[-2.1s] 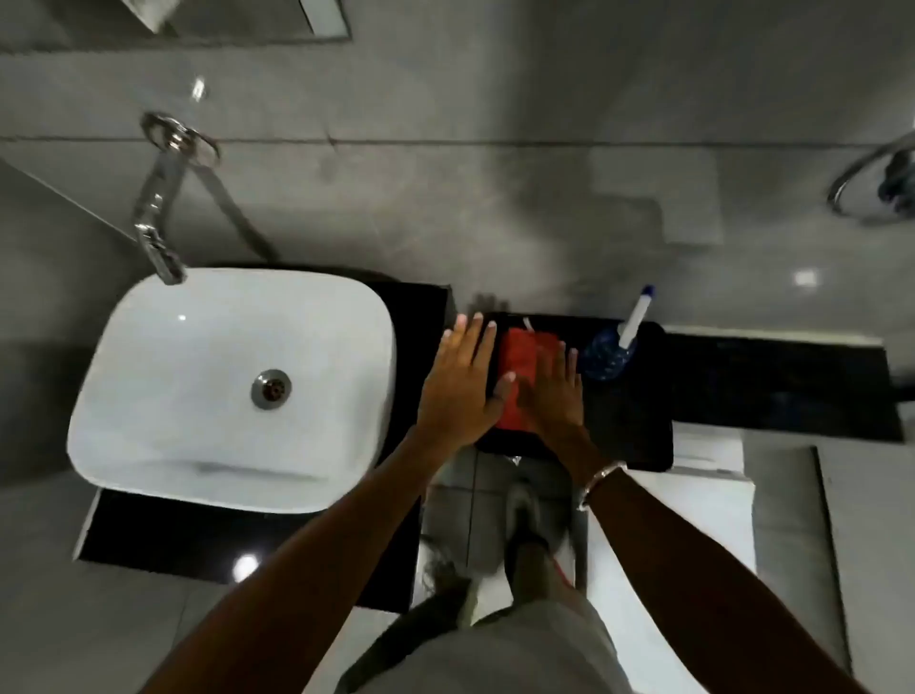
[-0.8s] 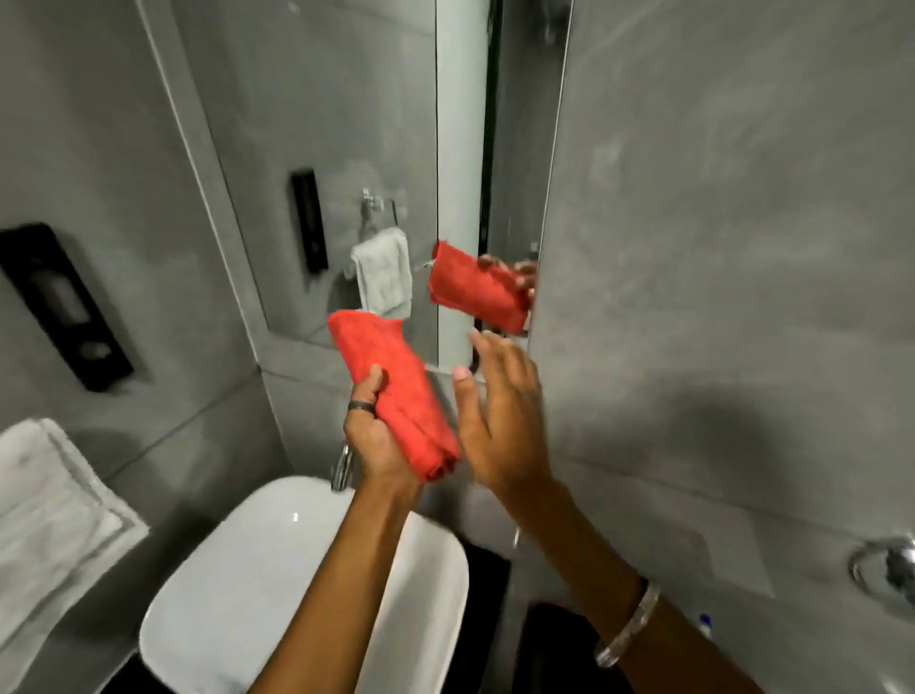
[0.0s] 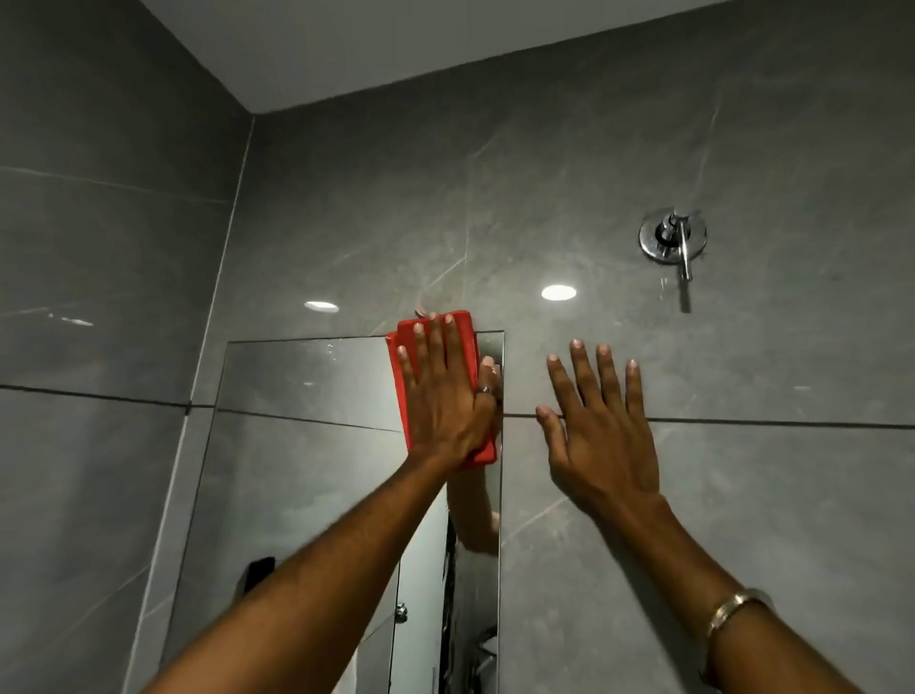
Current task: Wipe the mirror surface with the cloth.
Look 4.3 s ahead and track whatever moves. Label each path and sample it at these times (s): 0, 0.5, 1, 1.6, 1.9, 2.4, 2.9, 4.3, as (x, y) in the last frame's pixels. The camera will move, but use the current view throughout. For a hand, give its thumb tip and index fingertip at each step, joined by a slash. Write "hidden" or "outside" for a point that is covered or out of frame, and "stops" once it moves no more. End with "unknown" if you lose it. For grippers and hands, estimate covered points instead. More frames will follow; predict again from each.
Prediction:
folded red cloth: (443, 389) (453, 398) (464, 376) (463, 416) (465, 390) (448, 537) outside (437, 382)
left hand: (483, 361)/(445, 316) (479, 391)/(467, 339) (506, 369)/(482, 318) (508, 408)/(486, 355) (506, 383)/(480, 333) (496, 532)/(469, 474) outside/(479, 660) (472, 376)/(457, 324)
right hand: (544, 408)/(563, 352) (543, 411)/(561, 354) (541, 413)/(562, 357) (529, 441)/(535, 389) (521, 434)/(536, 378) (509, 535)/(527, 474) outside/(535, 631) (487, 337)/(481, 297)

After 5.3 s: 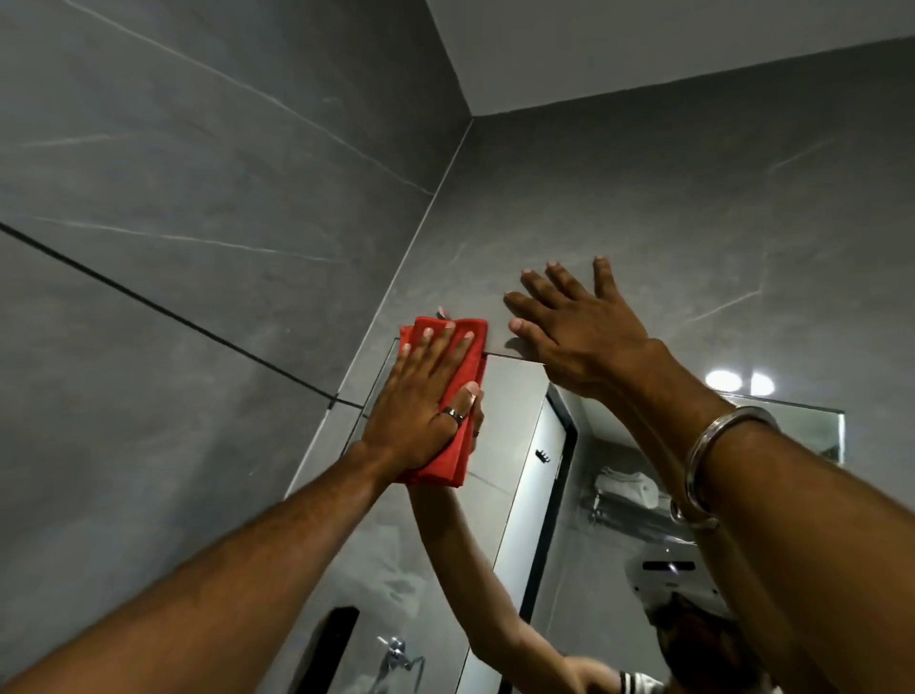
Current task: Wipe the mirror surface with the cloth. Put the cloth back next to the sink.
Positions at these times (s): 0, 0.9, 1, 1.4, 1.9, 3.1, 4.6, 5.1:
folded red cloth: (440, 401) (388, 443) (365, 490) outside outside (772, 652) outside hidden
left hand: (469, 385)/(461, 331) (415, 430)/(402, 376) (395, 484)/(385, 425) outside/(267, 688) outside (867, 656)/(815, 534) outside unknown
right hand: (509, 325)/(510, 285) (456, 432)/(457, 376) (439, 477)/(450, 413) outside/(374, 651) outside outside outside unknown

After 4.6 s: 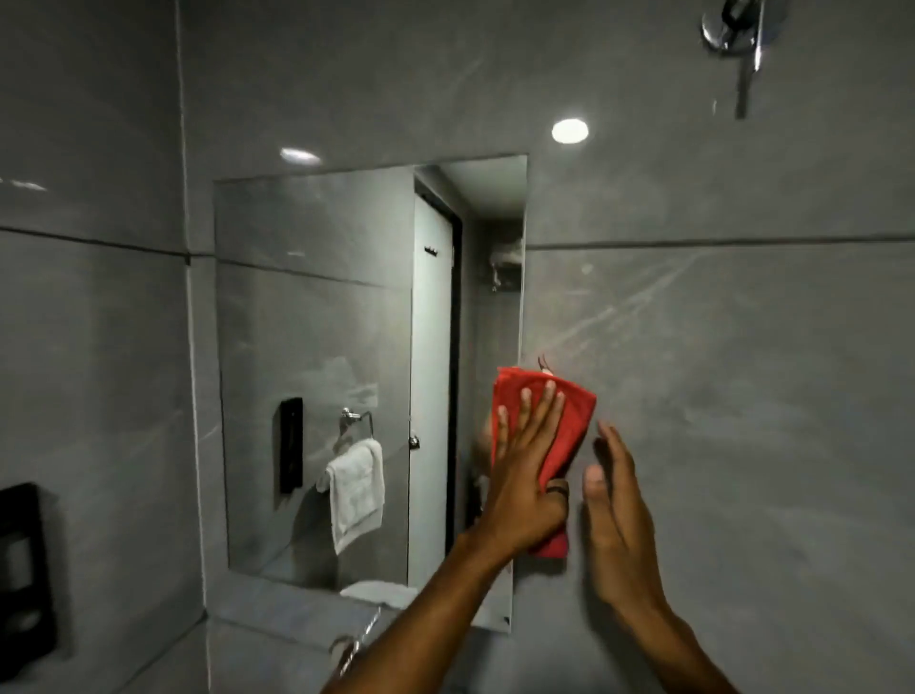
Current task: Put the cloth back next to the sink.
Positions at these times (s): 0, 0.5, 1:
folded red cloth: (538, 455) outside outside
right hand: (590, 461)/(602, 414) outside outside

